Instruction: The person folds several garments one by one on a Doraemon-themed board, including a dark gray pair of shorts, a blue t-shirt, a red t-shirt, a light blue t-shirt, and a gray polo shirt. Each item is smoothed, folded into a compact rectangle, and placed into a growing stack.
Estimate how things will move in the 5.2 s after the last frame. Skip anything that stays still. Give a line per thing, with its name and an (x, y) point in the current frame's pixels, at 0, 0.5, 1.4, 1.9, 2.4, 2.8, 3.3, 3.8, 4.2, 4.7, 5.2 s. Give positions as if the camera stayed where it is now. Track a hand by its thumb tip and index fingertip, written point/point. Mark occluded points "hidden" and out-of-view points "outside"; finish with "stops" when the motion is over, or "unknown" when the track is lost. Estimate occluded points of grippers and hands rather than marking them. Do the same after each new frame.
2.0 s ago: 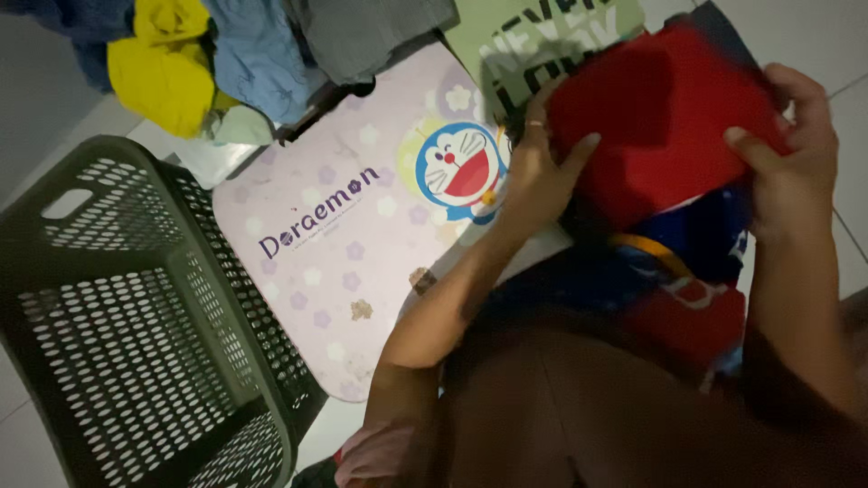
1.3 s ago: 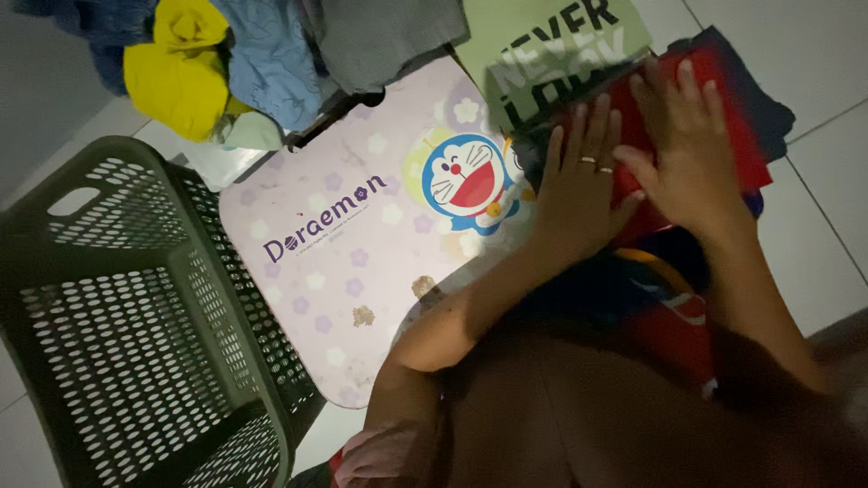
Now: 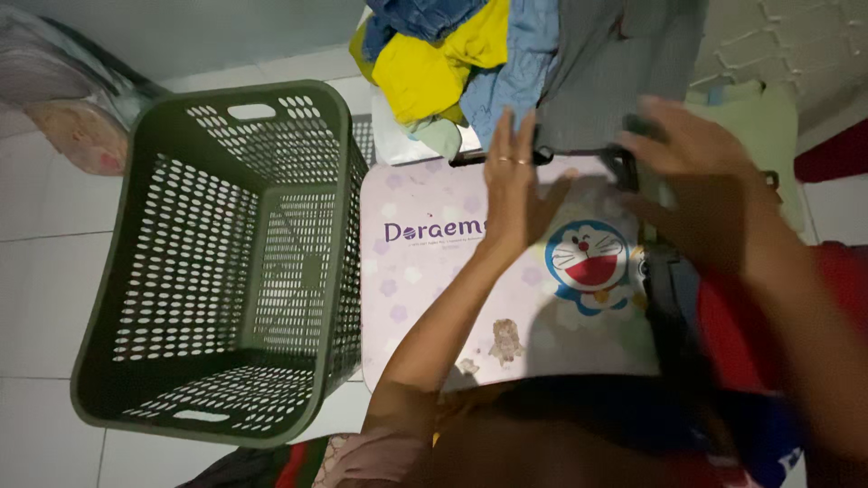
light blue patterned shorts: (515, 75) (502, 62) (525, 58) (521, 103) (528, 140) (509, 224) (588, 156) (511, 258) (490, 271) (502, 254) (510, 265)
left hand: (572, 177)/(527, 113) (501, 147)/(488, 126) (514, 136)/(508, 130) (524, 164)/(510, 152) (470, 183)/(466, 165) (423, 165)/(420, 152) (473, 117)/(458, 90) (415, 236)/(429, 205) (415, 226)/(410, 202) (486, 245)/(457, 193) (497, 243)/(472, 197)
right hand: (635, 202)/(632, 140) (492, 76)/(515, 11) (513, 147)/(519, 104) (547, 180)/(550, 136) (564, 199)/(562, 165) (564, 201)/(566, 170) (674, 168)/(698, 148) (463, 359)/(453, 334) (510, 182)/(510, 170) (563, 179)/(569, 166) (542, 203)/(544, 192)

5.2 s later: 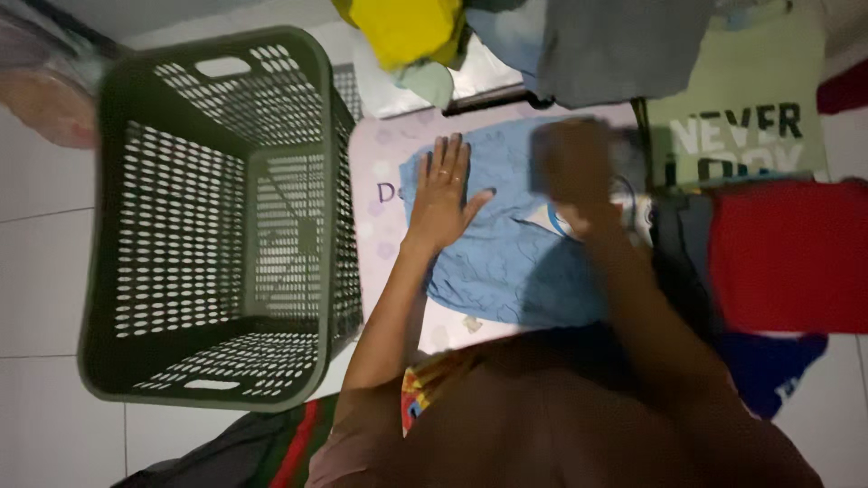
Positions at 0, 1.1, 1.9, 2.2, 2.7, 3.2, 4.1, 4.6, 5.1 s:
light blue patterned shorts: (505, 220) (495, 223) (496, 227) (492, 220) (492, 220) (492, 220) (484, 202) stops
left hand: (491, 197)/(463, 146) (464, 199)/(431, 149) (483, 193)/(475, 161) (484, 220)/(443, 147) (492, 226)/(457, 159) (494, 240)/(460, 172) (498, 273)/(496, 220) (514, 298)/(488, 215) (465, 323)/(465, 276)
right hand: (540, 150)/(543, 137) (513, 154)/(524, 120) (479, 175)/(477, 155) (496, 170)/(514, 116) (500, 190)/(517, 138) (499, 214)/(517, 160) (492, 285)/(498, 227) (505, 288)/(522, 225) (544, 292)/(541, 237)

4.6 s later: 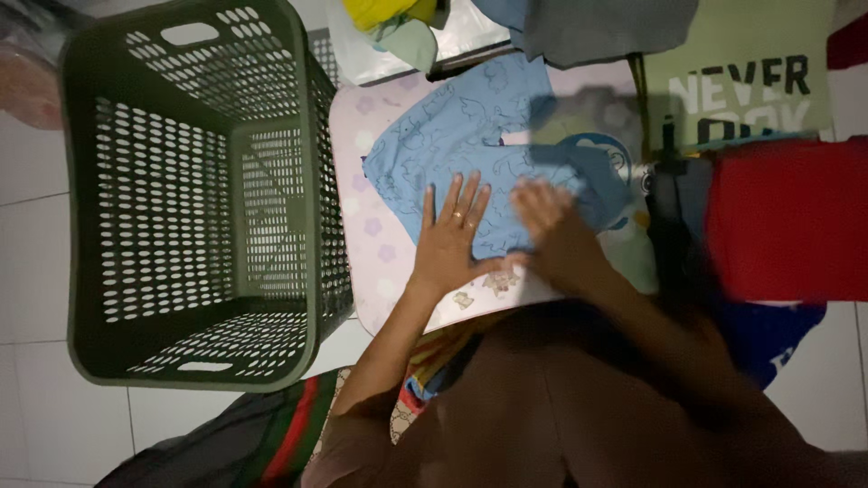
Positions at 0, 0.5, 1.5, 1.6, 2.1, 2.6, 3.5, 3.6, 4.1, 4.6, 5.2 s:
light blue patterned shorts: (481, 165) (481, 165) (466, 177) (461, 180) (447, 181) (441, 178) (453, 180) (453, 180) (463, 170) (466, 160) (460, 171)
left hand: (513, 268)/(484, 183) (463, 295)/(462, 247) (412, 259)/(408, 251) (405, 268)/(400, 259) (358, 228)/(352, 223) (381, 209)/(347, 199) (486, 244)/(418, 168) (486, 243)/(419, 166) (477, 228)/(442, 138) (467, 126)/(436, 79) (486, 201)/(441, 142)
right hand: (503, 259)/(520, 192) (543, 262)/(539, 205) (602, 241)/(590, 215) (605, 242)/(601, 220) (526, 100)/(537, 94) (506, 107)/(520, 91) (458, 202)/(456, 145) (463, 187)/(472, 130) (470, 164)/(470, 109) (508, 197)/(533, 143) (494, 186)/(509, 130)

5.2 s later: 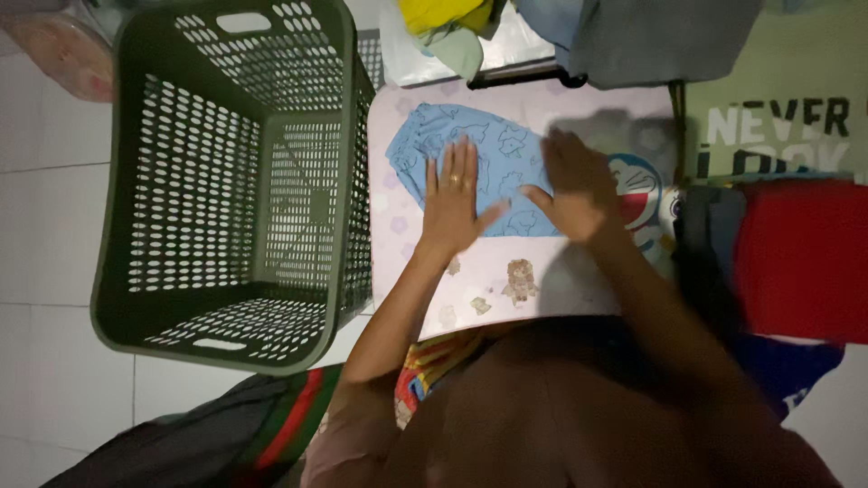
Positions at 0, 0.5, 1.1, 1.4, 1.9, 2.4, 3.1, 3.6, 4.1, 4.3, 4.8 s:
light blue patterned shorts: (488, 174) (490, 172) (492, 180) (492, 187) (481, 174) (479, 169) (477, 180) (480, 177) (483, 190) stops
left hand: (511, 206)/(472, 143) (522, 256)/(518, 178) (513, 231)/(530, 177) (515, 248)/(525, 203) (474, 228)/(467, 206) (440, 196)/(427, 174) (460, 240)/(435, 234) (439, 225)/(429, 220) (446, 222)/(433, 225) (461, 206)/(438, 197) (456, 197)/(445, 178)
right hand: (521, 193)/(544, 138) (555, 189)/(574, 147) (555, 199)/(570, 145) (550, 209)/(546, 191) (527, 155)/(524, 173) (523, 148)/(535, 167) (527, 179)/(531, 165) (533, 176)/(539, 169) (524, 192)/(524, 165) (519, 177)/(534, 140) (512, 165)/(525, 131)

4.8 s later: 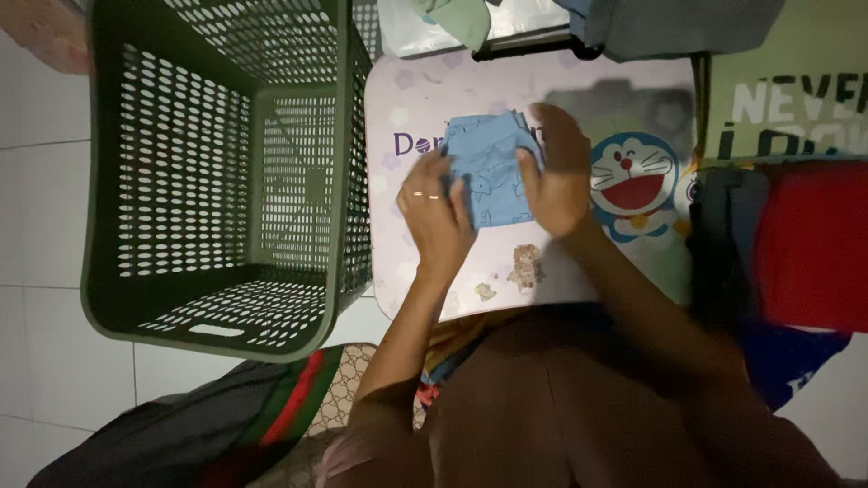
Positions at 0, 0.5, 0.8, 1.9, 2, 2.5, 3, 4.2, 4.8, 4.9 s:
light blue patterned shorts: (491, 169) (488, 171) (487, 174) (494, 156) (501, 158) (685, 169) outside outside stops
left hand: (461, 180)/(450, 159) (479, 194)/(440, 151) (449, 239)/(429, 236) (466, 182)/(479, 167) (480, 183)/(493, 163) (649, 205)/(673, 171) outside outside (828, 298)/outside (817, 264)/(847, 145)
right hand: (521, 145)/(536, 108) (488, 190)/(513, 117) (533, 201)/(560, 194) (519, 171)/(541, 134) (528, 166)/(544, 132) (751, 178)/(790, 115) outside outside outside outside

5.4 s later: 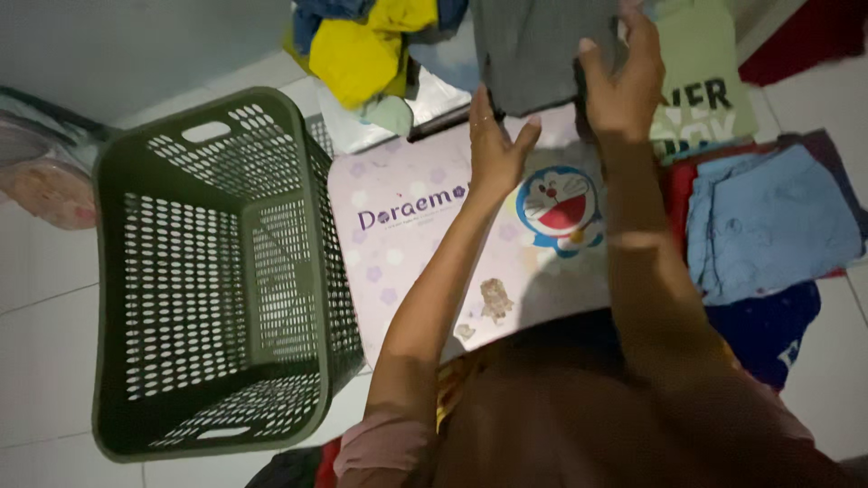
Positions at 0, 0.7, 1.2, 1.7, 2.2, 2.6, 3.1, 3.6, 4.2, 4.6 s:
gray shorts: (545, 52) (533, 43) (511, 87) (454, 172) (405, 191) (399, 203) (426, 216) (463, 173) (501, 122) (490, 195)
left hand: (537, 124)/(481, 87) (505, 79)/(500, 71) (453, 138)/(451, 133) (372, 234)/(373, 233) (375, 208)/(365, 197) (488, 195)/(501, 160) (487, 183)/(482, 169) (441, 123)/(402, 109) (376, 139)/(368, 115) (374, 221)/(372, 217)
right hand: (586, 47)/(618, 7) (569, 50)/(579, 37) (545, 139)/(554, 133) (474, 262)/(490, 256) (502, 181)/(508, 144) (496, 202)/(511, 185) (498, 207)/(514, 188) (537, 148)/(561, 131) (505, 221)/(503, 220) (422, 320)/(395, 292)

